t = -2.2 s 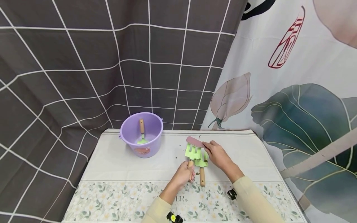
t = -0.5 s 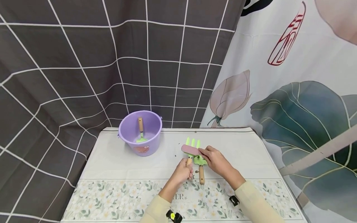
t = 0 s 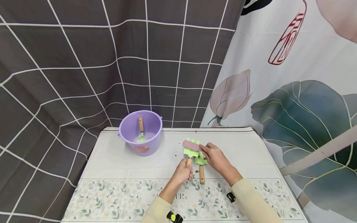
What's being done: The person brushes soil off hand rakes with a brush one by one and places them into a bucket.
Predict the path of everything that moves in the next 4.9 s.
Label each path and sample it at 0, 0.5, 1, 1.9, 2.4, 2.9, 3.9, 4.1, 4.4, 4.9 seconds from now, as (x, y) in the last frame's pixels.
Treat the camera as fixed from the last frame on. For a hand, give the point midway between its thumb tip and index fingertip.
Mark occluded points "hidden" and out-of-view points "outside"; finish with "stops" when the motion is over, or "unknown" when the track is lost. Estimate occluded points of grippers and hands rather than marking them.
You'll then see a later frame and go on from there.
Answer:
pink brush: (196, 147) (196, 147) (197, 149) (195, 152) (200, 144) (206, 140) (212, 145) (212, 146) (211, 147) (209, 150)
right hand: (203, 149) (203, 149) (204, 151) (203, 154) (206, 145) (213, 143) (220, 150) (221, 151) (220, 152) (218, 155)

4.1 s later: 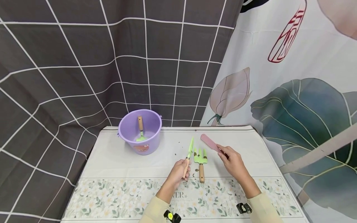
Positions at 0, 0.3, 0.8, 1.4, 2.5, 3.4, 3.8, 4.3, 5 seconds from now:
pink brush: (212, 144) (211, 146) (208, 149) (200, 158) (206, 144) (204, 147) (205, 144) (205, 146) (203, 148)
right hand: (220, 150) (219, 151) (218, 154) (208, 161) (214, 148) (211, 149) (212, 147) (212, 149) (211, 151)

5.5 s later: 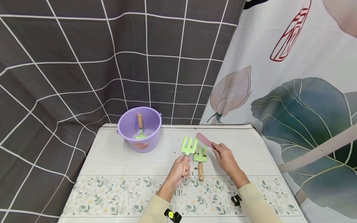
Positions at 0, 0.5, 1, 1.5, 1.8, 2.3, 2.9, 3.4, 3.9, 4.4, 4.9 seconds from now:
pink brush: (208, 142) (203, 147) (209, 142) (202, 144) (207, 144) (203, 143) (210, 141) (202, 145) (205, 137) (200, 145) (208, 136)
right hand: (215, 146) (211, 151) (216, 146) (209, 148) (214, 148) (210, 148) (217, 145) (211, 147) (212, 141) (207, 147) (214, 139)

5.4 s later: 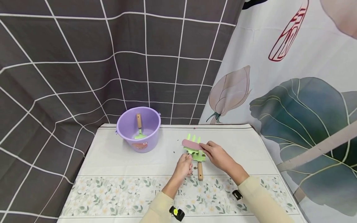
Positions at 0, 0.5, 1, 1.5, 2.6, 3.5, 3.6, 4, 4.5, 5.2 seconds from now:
pink brush: (196, 146) (200, 137) (200, 146) (202, 143) (211, 141) (196, 152) (195, 153) (195, 150) (200, 141) (195, 148)
right hand: (204, 148) (207, 140) (208, 148) (210, 147) (219, 146) (204, 155) (202, 156) (202, 152) (206, 144) (202, 149)

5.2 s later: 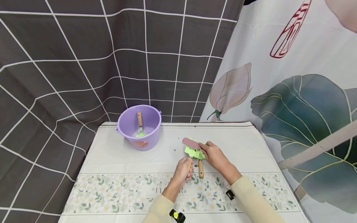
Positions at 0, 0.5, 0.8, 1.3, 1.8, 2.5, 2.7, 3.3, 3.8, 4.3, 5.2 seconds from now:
pink brush: (195, 146) (202, 136) (197, 144) (199, 146) (200, 145) (202, 143) (202, 145) (203, 143) (201, 148) (202, 142) (197, 145)
right hand: (202, 147) (208, 138) (204, 146) (206, 148) (208, 146) (210, 144) (210, 148) (211, 145) (209, 150) (210, 145) (205, 146)

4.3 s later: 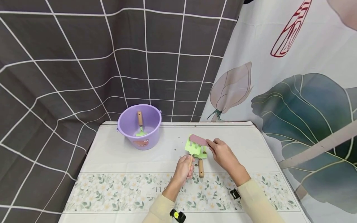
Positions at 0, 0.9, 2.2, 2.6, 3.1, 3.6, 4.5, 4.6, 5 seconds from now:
green hand rake with wooden handle: (192, 152) (193, 153) (180, 146) (173, 142) (148, 134) (131, 126) (135, 133) (135, 133) (138, 132)
pink brush: (202, 142) (198, 144) (217, 148) (217, 153) (221, 158) (223, 159) (223, 161) stops
left hand: (195, 159) (195, 160) (181, 154) (171, 150) (146, 143) (129, 135) (133, 127) (134, 128) (137, 125)
right hand: (210, 144) (205, 145) (226, 152) (226, 158) (230, 162) (232, 164) (232, 167) stops

